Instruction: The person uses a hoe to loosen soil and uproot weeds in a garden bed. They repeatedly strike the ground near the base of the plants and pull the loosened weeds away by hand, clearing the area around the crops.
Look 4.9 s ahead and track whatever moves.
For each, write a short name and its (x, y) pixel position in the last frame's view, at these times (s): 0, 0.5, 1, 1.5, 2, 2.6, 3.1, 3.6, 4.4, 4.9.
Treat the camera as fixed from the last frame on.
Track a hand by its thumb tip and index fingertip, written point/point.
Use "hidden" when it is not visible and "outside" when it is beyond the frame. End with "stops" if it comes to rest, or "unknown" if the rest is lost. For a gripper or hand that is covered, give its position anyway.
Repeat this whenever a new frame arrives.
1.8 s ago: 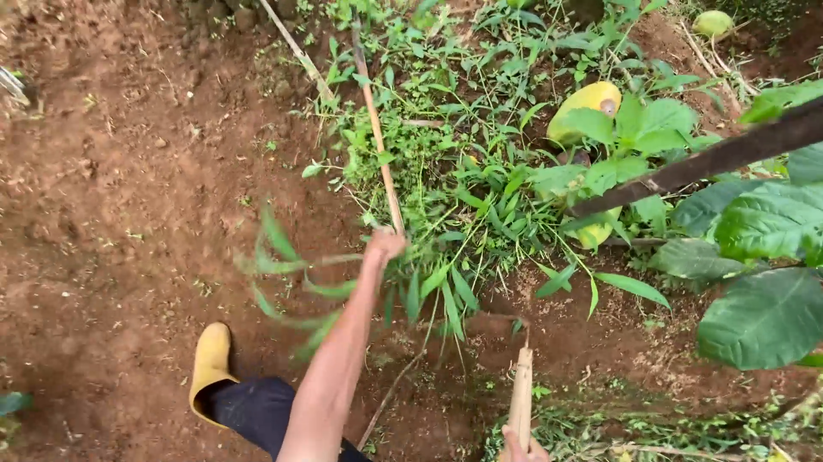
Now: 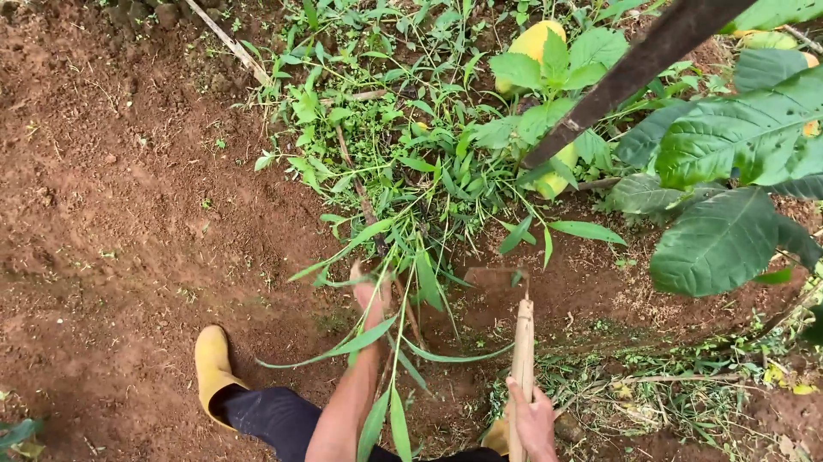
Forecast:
small hoe with wooden handle: (523, 349) (523, 363) (484, 242) (479, 281) (475, 234) (494, 211) (470, 232) (465, 218) (473, 253) (476, 301)
bunch of long-leaved weeds: hidden hidden hidden (421, 318) (420, 300) (407, 292) (349, 273) (342, 274) (394, 289) (387, 294)
right hand: (511, 380)/(514, 385) (510, 393)/(530, 401) (474, 281)/(474, 294) (472, 315)/(473, 325) (468, 265)/(479, 272) (485, 256)/(495, 261) (459, 266)/(466, 273) (460, 248)/(466, 256) (466, 292)/(476, 300) (464, 326)/(471, 327)

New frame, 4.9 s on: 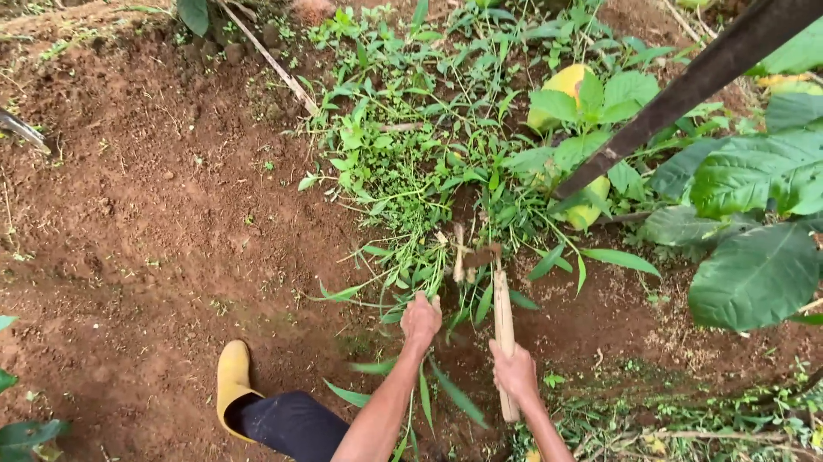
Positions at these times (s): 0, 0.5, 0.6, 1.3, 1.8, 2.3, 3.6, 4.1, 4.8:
small hoe with wooden handle: (503, 318) (537, 347) (551, 345) (491, 278) (475, 275) (479, 260) (494, 269) (469, 284) (491, 265)
bunch of long-leaved weeds: (414, 308) (424, 283) (431, 282) (418, 293) (416, 277) stops
left hand: (434, 295)/(428, 297) (461, 267)/(421, 250) (455, 283)/(416, 269) (441, 282)/(439, 294) (439, 280)/(443, 294) (441, 285)/(439, 291) (434, 270)/(442, 285) (435, 277)/(440, 290) (434, 277)/(439, 289)
right hand: (491, 342)/(498, 344) (528, 383)/(532, 390) (539, 380)/(545, 390) (482, 306)/(485, 313) (462, 301)/(468, 308) (473, 270)/(480, 281) (480, 286)/(485, 286) (461, 300)/(469, 301) (474, 289)/(478, 288)

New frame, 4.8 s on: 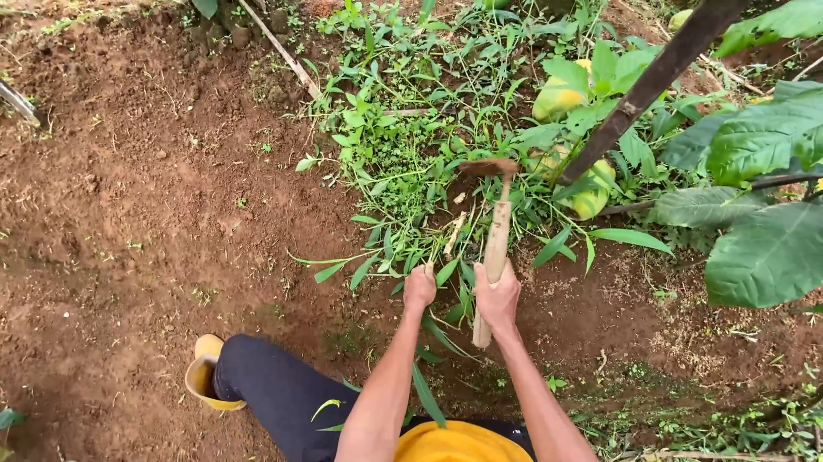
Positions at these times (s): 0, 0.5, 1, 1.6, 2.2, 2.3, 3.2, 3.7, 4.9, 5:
small hoe with wooden handle: (496, 241) (470, 262) (479, 238) (469, 267) (483, 269) (491, 278) (496, 247) (468, 261) (476, 286) (476, 285)
right hand: (478, 266)/(481, 267) (456, 262)/(464, 267) (465, 245)/(465, 257) (463, 254)/(464, 266) (472, 270)/(468, 283) (482, 270)/(477, 288) (483, 249)/(480, 263) (460, 255)/(458, 270) (467, 287)/(464, 297) (470, 280)/(465, 291)

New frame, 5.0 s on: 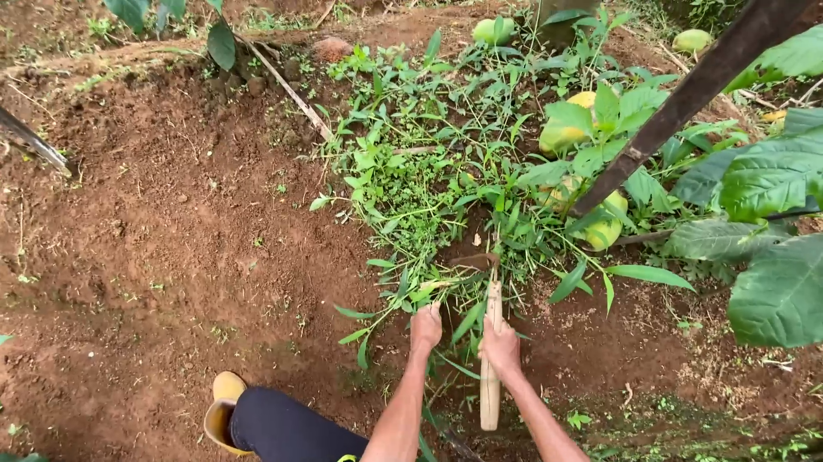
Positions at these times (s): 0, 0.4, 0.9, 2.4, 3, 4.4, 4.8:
small hoe with wooden handle: (492, 327) (493, 297) (487, 289) (505, 293) (545, 391) (537, 339) (544, 371)
bunch of long-leaved weeds: (422, 311) (419, 315) (415, 320) (410, 450) (424, 419) stops
small grassy weed tuft: hidden hidden hidden hidden (503, 282) (490, 316) (477, 330)
left hand: (440, 309)/(443, 322) (437, 310)/(442, 322) (434, 314)/(438, 326) (475, 427)/(476, 423) (485, 321)/(479, 320) (489, 370)/(481, 372) (482, 367)/(485, 364)
right hand: (485, 322)/(481, 332) (480, 297)/(474, 312) (477, 293)/(476, 303) (494, 292)/(491, 307) (533, 385)/(530, 400) (527, 333)/(524, 350) (544, 354)/(533, 381)

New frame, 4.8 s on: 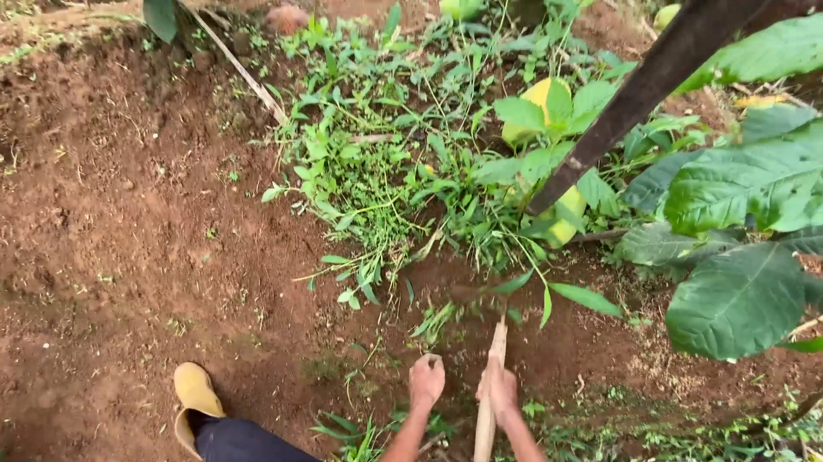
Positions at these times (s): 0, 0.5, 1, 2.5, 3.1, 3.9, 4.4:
small hoe with wooden handle: (495, 366) (501, 311) (468, 380) (454, 374) (452, 181) (454, 229) (443, 326)
clump of small-leaved weeds: (375, 231) (375, 231) (375, 231) (375, 231) (381, 227) (377, 236) (375, 260)
left hand: (439, 358)/(443, 354) (434, 369)/(438, 365) (412, 372)/(417, 370) (409, 242)/(366, 210) (394, 267)/(400, 283) (402, 271)/(408, 289) (369, 336)/(374, 347)
right hand: (496, 349)/(483, 376) (499, 305)/(485, 325) (460, 368)/(460, 392) (445, 373)/(447, 391) (438, 193)/(435, 202) (439, 234)/(438, 256) (436, 313)/(433, 334)

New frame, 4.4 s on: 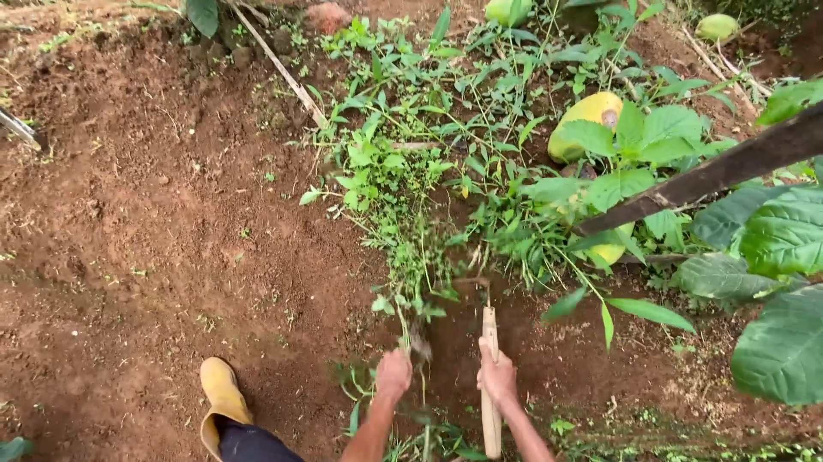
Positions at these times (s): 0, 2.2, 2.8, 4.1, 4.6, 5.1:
small hoe with wooden handle: (490, 353) (465, 358) (568, 381) (465, 415) outside outside
clump of small-leaved weeds: (411, 276) (438, 438) outside outside outside hidden
left hand: (407, 355)/(412, 367) (412, 440)/(408, 445) (466, 394)/(466, 388) outside outside outside
right hand: (483, 339)/(479, 360) (453, 351)/(463, 379) (562, 381)/(560, 396) (451, 414)/(465, 432) (587, 447)/outside outside

